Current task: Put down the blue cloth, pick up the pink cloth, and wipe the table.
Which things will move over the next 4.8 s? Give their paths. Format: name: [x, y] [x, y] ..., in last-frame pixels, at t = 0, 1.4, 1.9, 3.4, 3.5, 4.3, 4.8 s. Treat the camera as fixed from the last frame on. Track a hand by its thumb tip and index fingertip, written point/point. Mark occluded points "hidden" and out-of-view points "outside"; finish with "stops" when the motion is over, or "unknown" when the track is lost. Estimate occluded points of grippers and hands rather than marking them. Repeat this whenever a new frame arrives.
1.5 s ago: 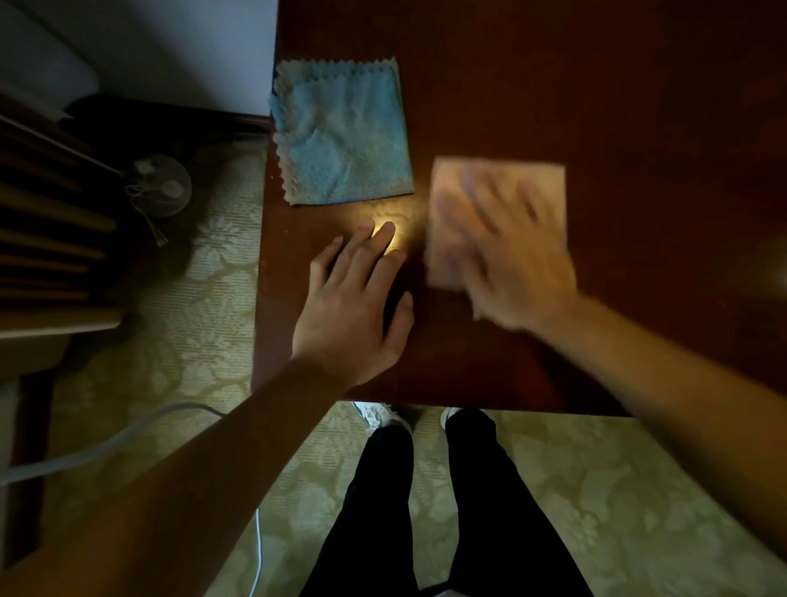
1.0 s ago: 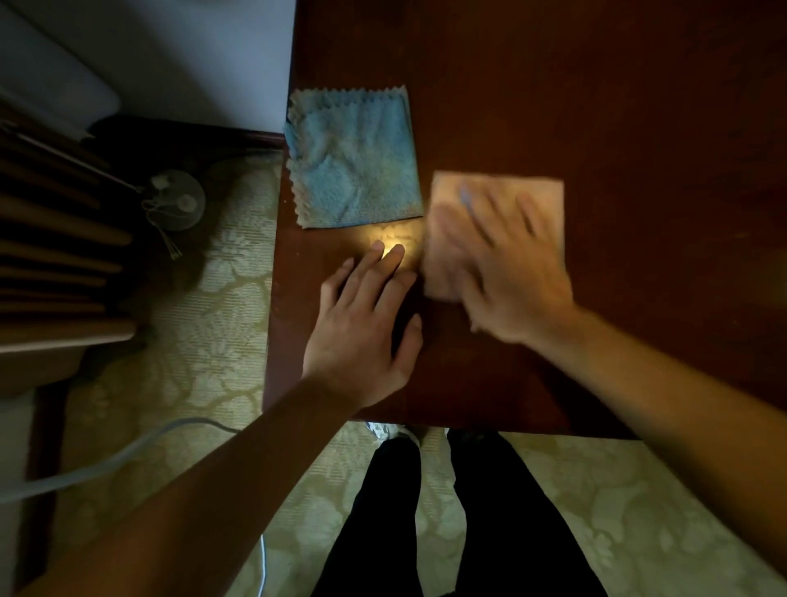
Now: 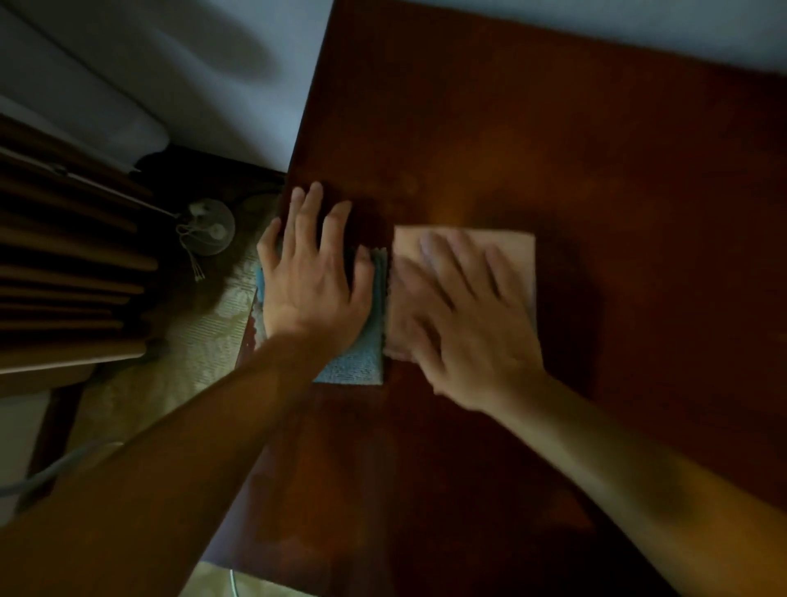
pink cloth: [461, 295] [362, 148] [344, 123] [454, 140] [474, 93] [467, 200] [478, 242]
left hand: [359, 246]/[338, 204] [297, 220]/[282, 200] [301, 223]/[287, 205] [318, 223]/[286, 204] [319, 221]/[287, 202] [315, 217]/[286, 198] [320, 217]/[291, 183]
right hand: [414, 315]/[412, 253] [321, 169]/[315, 122] [305, 143]/[298, 102] [403, 153]/[413, 100] [427, 99]/[441, 49] [419, 209]/[432, 156] [427, 252]/[437, 198]

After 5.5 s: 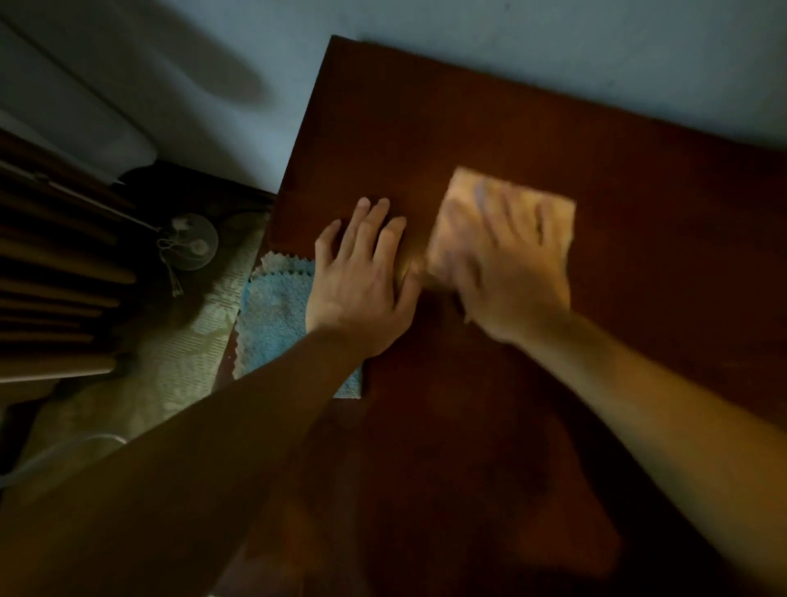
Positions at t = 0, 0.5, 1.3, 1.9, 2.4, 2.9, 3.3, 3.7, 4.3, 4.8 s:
pink cloth: [502, 240] [525, 243] [499, 268] [451, 413] [436, 458] [427, 434] [521, 502] [521, 409] [550, 327] [534, 323]
left hand: [414, 262]/[394, 221] [415, 263]/[395, 222] [419, 263]/[395, 220] [417, 282]/[401, 234] [418, 322]/[407, 270] [416, 322]/[407, 277] stops
right hand: [452, 251]/[454, 202] [477, 253]/[480, 208] [448, 273]/[466, 225] [403, 419]/[424, 359] [390, 459]/[409, 399] [377, 424]/[406, 373] [472, 488]/[504, 435] [471, 395]/[501, 348] [502, 320]/[526, 277] [484, 322]/[501, 273]

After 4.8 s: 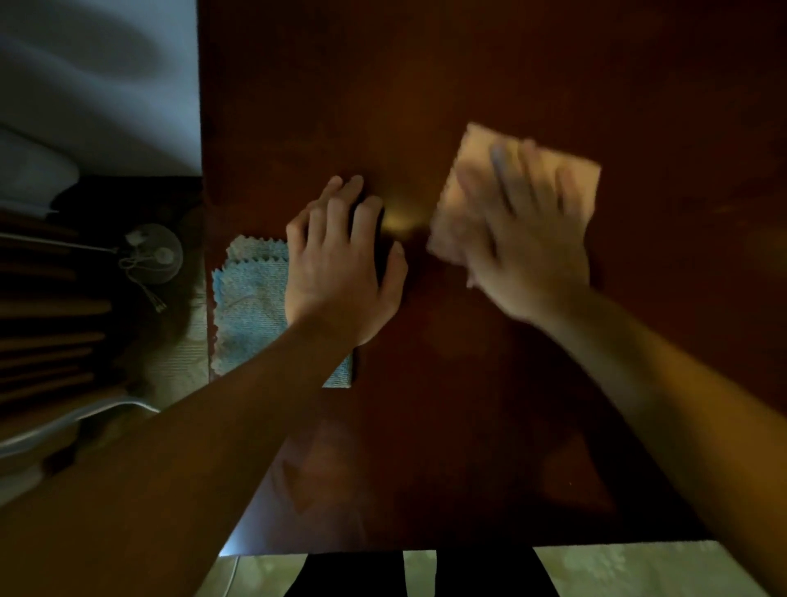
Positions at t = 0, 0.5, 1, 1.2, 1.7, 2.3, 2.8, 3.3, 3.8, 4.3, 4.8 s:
pink cloth: [514, 207] [510, 174] [524, 189] [547, 132] [590, 154] [536, 394] [534, 418] [538, 462] [578, 445] [639, 341] [598, 306]
left hand: [395, 240]/[370, 204] [395, 239]/[368, 200] [392, 235]/[370, 200] [423, 225]/[403, 198] [501, 283]/[487, 243] [482, 328]/[479, 298] [459, 418]/[465, 388] [481, 411]/[484, 382] [560, 345]/[567, 319] [566, 258]/[559, 225] [536, 166]/[516, 144]
right hand: [463, 221]/[467, 166] [456, 195]/[463, 135] [481, 206]/[481, 149] [504, 149]/[508, 93] [547, 169]/[551, 109] [488, 422]/[490, 354] [487, 431]/[499, 367] [481, 463]/[500, 403] [531, 460]/[526, 407] [595, 366]/[580, 309] [569, 328]/[544, 283]

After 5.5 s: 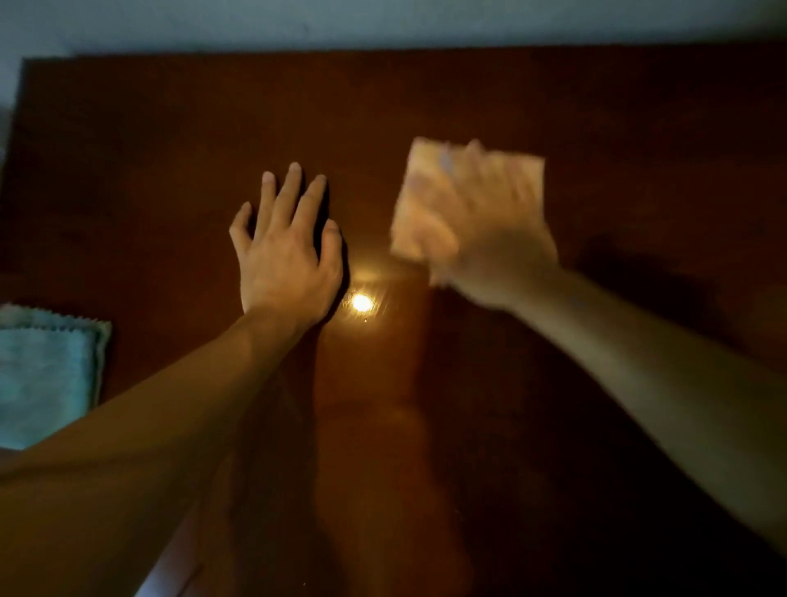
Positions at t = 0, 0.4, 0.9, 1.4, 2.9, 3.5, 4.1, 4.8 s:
pink cloth: [469, 206] [432, 179] [509, 99] [551, 118] [570, 327] [513, 458] [460, 513] [581, 552]
left hand: [329, 219]/[313, 176] [328, 219]/[313, 177] [329, 221]/[314, 180] [326, 220]/[309, 180] [338, 230]/[326, 182] [467, 322]/[479, 278] stops
right hand: [421, 229]/[417, 176] [390, 202]/[380, 156] [462, 109]/[467, 69] [502, 117]/[520, 79] [509, 302]/[552, 266] [456, 435]/[514, 393] [405, 491]/[452, 441] [523, 523]/[565, 469]

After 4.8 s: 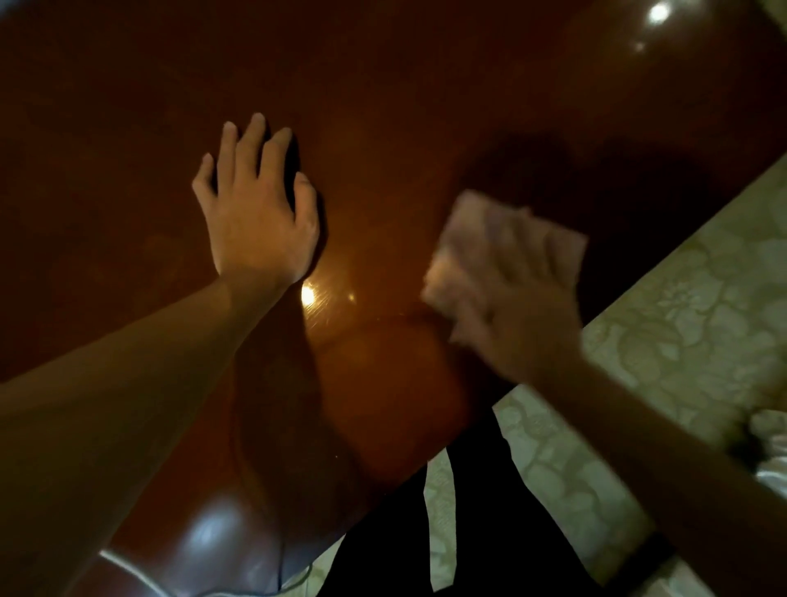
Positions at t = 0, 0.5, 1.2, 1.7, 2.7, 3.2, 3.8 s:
pink cloth: [504, 270] [467, 214] [399, 102] [300, 47] outside outside [430, 52]
left hand: [299, 171]/[277, 129] [298, 171]/[277, 131] [297, 171]/[279, 133] [299, 174]/[276, 135] [331, 78]/[300, 47] [340, 85]/[306, 52] [335, 78]/[304, 47]
right hand: [454, 286]/[459, 228] [411, 243]/[425, 174] [342, 113]/[359, 56] [259, 67]/[249, 24] outside outside [391, 94]/[371, 53]

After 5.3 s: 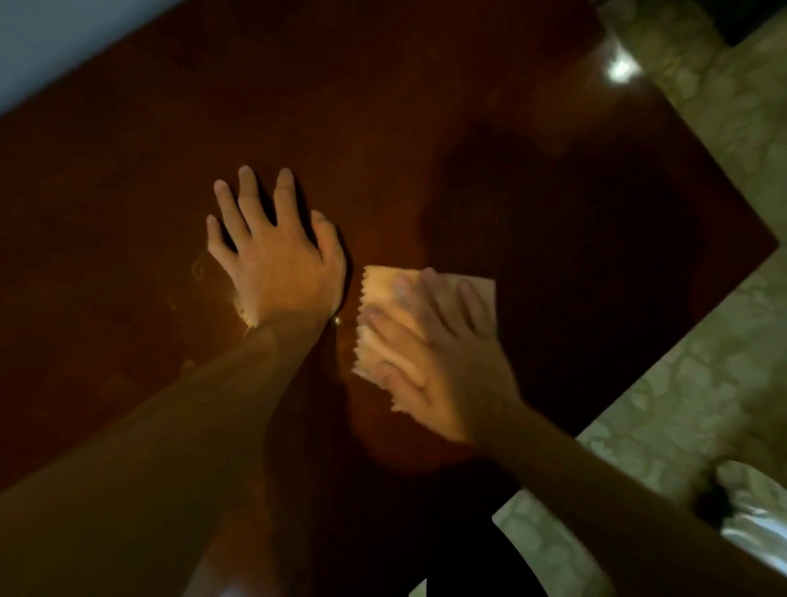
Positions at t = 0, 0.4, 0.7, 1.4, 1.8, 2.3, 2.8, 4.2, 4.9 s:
pink cloth: [428, 330] [445, 352] [584, 290] [497, 372] [651, 263] [699, 224] [720, 225] [589, 107] [518, 220]
left hand: [313, 213]/[277, 173] [315, 211]/[278, 171] [371, 207]/[357, 169] [458, 224]/[447, 182] [459, 226]/[446, 182] [459, 225]/[446, 181] [458, 225]/[443, 182] [457, 221]/[440, 181] [460, 217]/[437, 187]
right hand: [386, 359]/[377, 302] [397, 370]/[400, 312] [539, 293]/[564, 246] [450, 382]/[456, 327] [610, 247]/[637, 210] [657, 214]/[684, 177] [685, 212]/[713, 180] [529, 122]/[550, 86] [466, 255]/[468, 194]

